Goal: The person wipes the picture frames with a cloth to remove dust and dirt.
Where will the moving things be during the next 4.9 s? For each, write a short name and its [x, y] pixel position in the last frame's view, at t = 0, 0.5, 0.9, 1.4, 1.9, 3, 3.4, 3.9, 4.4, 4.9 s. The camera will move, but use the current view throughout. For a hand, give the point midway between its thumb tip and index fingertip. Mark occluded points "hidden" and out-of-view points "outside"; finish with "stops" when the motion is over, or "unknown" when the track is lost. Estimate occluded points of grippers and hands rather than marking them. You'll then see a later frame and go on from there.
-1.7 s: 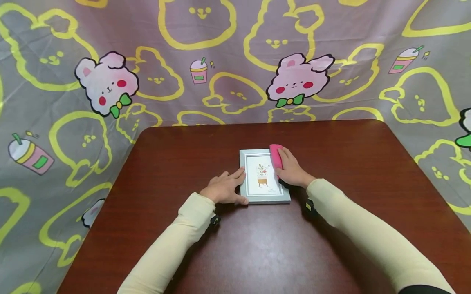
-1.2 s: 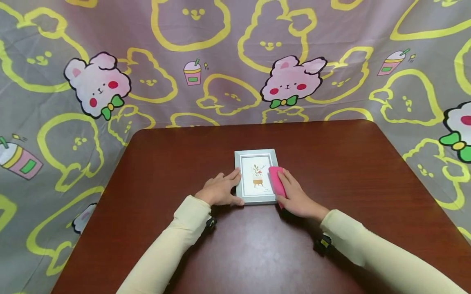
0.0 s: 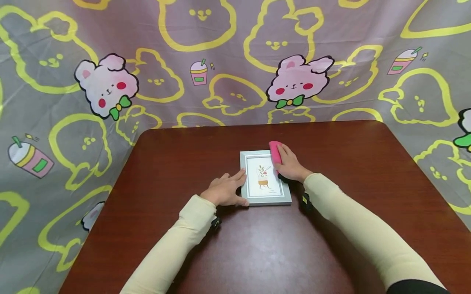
pink cloth with black trim: [277, 154] [279, 166] [283, 184] [280, 174] [275, 152] [286, 182] [286, 181] [292, 163] [257, 154] [264, 172]
right hand: [277, 155] [280, 167] [283, 184] [281, 174] [275, 152] [286, 184] [289, 184] [294, 164] [260, 158] [266, 178]

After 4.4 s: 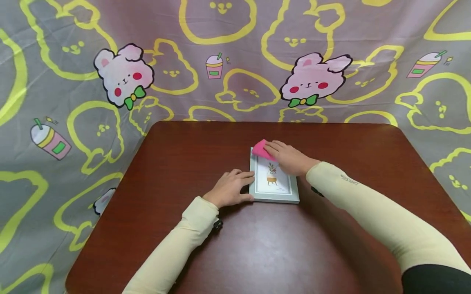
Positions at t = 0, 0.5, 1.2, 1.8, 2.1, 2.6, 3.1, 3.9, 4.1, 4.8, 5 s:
pink cloth with black trim: [268, 151] [274, 169] [273, 160] [275, 178] [271, 172] [270, 167] [270, 168] [270, 174] [269, 165] [272, 177] [272, 173]
right hand: [271, 156] [277, 175] [276, 164] [277, 184] [273, 178] [271, 175] [271, 174] [271, 179] [271, 172] [276, 183] [275, 179]

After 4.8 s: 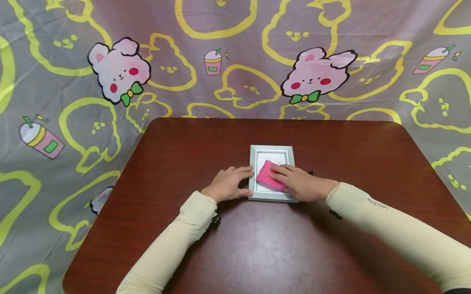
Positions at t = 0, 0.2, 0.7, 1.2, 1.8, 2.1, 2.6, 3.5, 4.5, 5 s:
pink cloth with black trim: [273, 176] [272, 172] [271, 161] [275, 178] [272, 162] [274, 176] [273, 162] [293, 157] [289, 190] [289, 198]
right hand: [276, 183] [275, 178] [273, 166] [278, 185] [275, 166] [278, 181] [278, 166] [295, 159] [293, 200] [290, 204]

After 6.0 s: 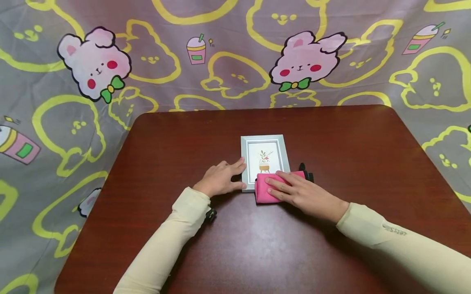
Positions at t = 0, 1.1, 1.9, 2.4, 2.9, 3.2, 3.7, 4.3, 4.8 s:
pink cloth with black trim: [278, 187] [280, 181] [266, 202] [257, 206] [263, 207] stops
left hand: [246, 176] [247, 174] [247, 173] [246, 174] [244, 173] [265, 204] [268, 217] [276, 217] [275, 214]
right hand: [280, 195] [284, 191] [269, 208] [257, 211] [280, 167] [287, 156] [284, 160] stops

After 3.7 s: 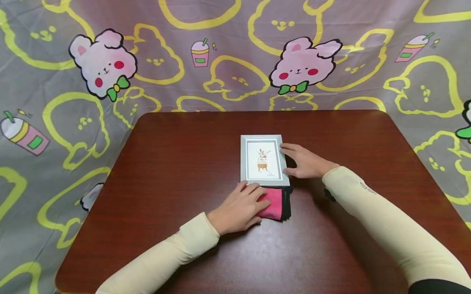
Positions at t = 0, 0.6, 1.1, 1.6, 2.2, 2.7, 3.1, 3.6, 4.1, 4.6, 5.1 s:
pink cloth with black trim: [262, 203] [264, 204] [263, 206] [254, 173] [241, 138] [249, 143] [248, 144] [250, 165] [249, 153] [248, 145] [249, 168]
left hand: [265, 214] [273, 214] [272, 211] [254, 173] [239, 137] [251, 144] [251, 145] [252, 168] [252, 156] [252, 148] [253, 172]

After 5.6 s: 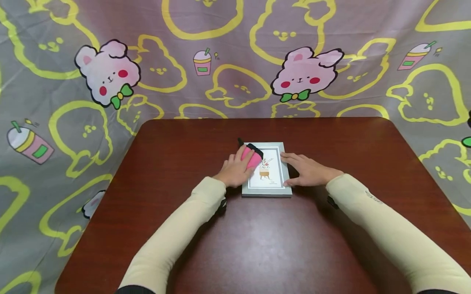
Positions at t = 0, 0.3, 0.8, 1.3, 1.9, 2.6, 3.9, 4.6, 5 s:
pink cloth with black trim: [250, 156] [250, 145] [250, 158] [251, 176] [251, 158] [252, 155] [254, 165] [252, 152] [253, 168]
left hand: [254, 158] [253, 148] [254, 162] [255, 181] [255, 161] [255, 158] [256, 168] [255, 155] [256, 172]

